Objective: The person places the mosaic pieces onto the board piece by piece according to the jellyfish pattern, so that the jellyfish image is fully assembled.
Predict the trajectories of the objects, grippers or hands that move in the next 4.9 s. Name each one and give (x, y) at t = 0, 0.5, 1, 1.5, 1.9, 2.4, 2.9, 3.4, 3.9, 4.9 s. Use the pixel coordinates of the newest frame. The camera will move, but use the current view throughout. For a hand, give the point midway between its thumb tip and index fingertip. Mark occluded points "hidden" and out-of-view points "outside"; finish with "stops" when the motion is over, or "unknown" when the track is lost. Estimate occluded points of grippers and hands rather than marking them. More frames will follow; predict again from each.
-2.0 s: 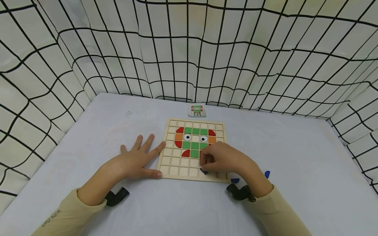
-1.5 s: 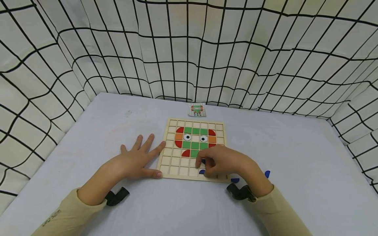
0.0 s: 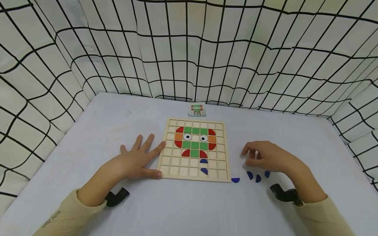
blue semicircle mosaic piece: (236, 180) (236, 180) (236, 180) (236, 180) (236, 180) (236, 180) (236, 180) (236, 180) (232, 168) (231, 158)
blue semicircle mosaic piece: (250, 175) (250, 175) (250, 175) (250, 175) (250, 175) (250, 175) (250, 175) (250, 175) (234, 165) (232, 154)
blue semicircle mosaic piece: (258, 178) (258, 178) (258, 178) (258, 178) (258, 178) (258, 178) (258, 178) (258, 178) (237, 164) hidden
blue semicircle mosaic piece: (268, 174) (268, 174) (268, 174) (268, 174) (268, 174) (268, 174) (266, 176) (264, 178) (239, 162) (235, 153)
right hand: (236, 160) (220, 158) (200, 167) (198, 166) (198, 167) (198, 165) (230, 160) (243, 176) (227, 165) (230, 156)

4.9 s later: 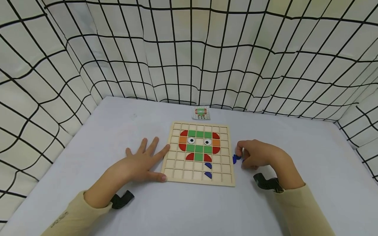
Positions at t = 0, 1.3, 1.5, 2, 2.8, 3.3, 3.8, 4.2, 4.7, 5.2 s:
blue semicircle mosaic piece: (239, 157) (206, 145) (203, 147) (197, 161) (196, 168) stops
right hand: (234, 160) (194, 149) (193, 150) (190, 163) (189, 165) (193, 165) (189, 165) (192, 162) (219, 146) (228, 154)

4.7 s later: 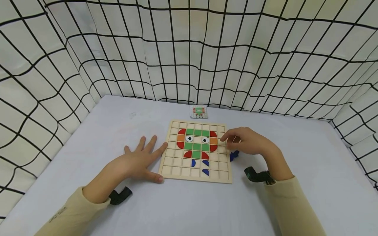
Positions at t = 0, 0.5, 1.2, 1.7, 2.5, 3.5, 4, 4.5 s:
blue semicircle mosaic piece: (237, 152) (237, 151) (234, 150) (233, 151) (230, 141) (196, 161) (196, 167) (196, 172)
right hand: (216, 144) (225, 152) (226, 152) (227, 152) (219, 143) (189, 162) (188, 166) (192, 167)

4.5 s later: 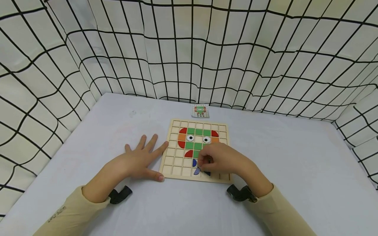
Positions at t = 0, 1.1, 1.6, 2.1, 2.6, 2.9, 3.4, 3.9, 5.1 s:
blue semicircle mosaic piece: (235, 154) (235, 154) (235, 154) (235, 154) (234, 153) (234, 152) (237, 148) (235, 144) (212, 147)
right hand: (193, 167) (190, 175) (200, 154) (225, 139) (224, 148) (226, 149) (228, 150) (228, 144) (204, 147)

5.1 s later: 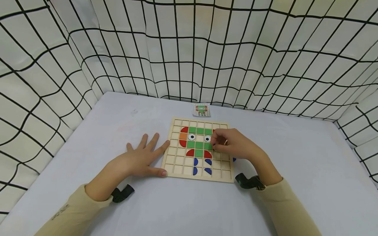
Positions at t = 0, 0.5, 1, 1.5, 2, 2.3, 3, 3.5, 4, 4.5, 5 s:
blue semicircle mosaic piece: (234, 159) (234, 159) (234, 159) (234, 159) (234, 159) (234, 159) (234, 159) (235, 157) (235, 154) (235, 152) (226, 142)
blue semicircle mosaic piece: (214, 146) (191, 156) (189, 163) stops
right hand: (206, 146) (184, 154) (181, 160) (182, 156) (181, 160) (181, 161) (212, 145) (230, 152) (230, 153) (230, 153) (218, 142)

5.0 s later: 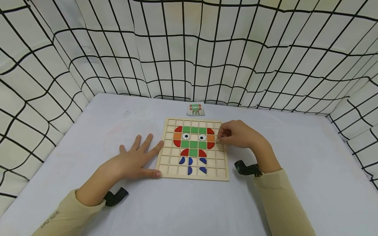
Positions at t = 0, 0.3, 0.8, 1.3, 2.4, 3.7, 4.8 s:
blue semicircle mosaic piece: (219, 140) (209, 141) (196, 151) (190, 156) (186, 167) (182, 170) (182, 170)
right hand: (212, 141) (200, 142) (189, 150) (183, 156) (177, 164) (175, 164) (180, 167)

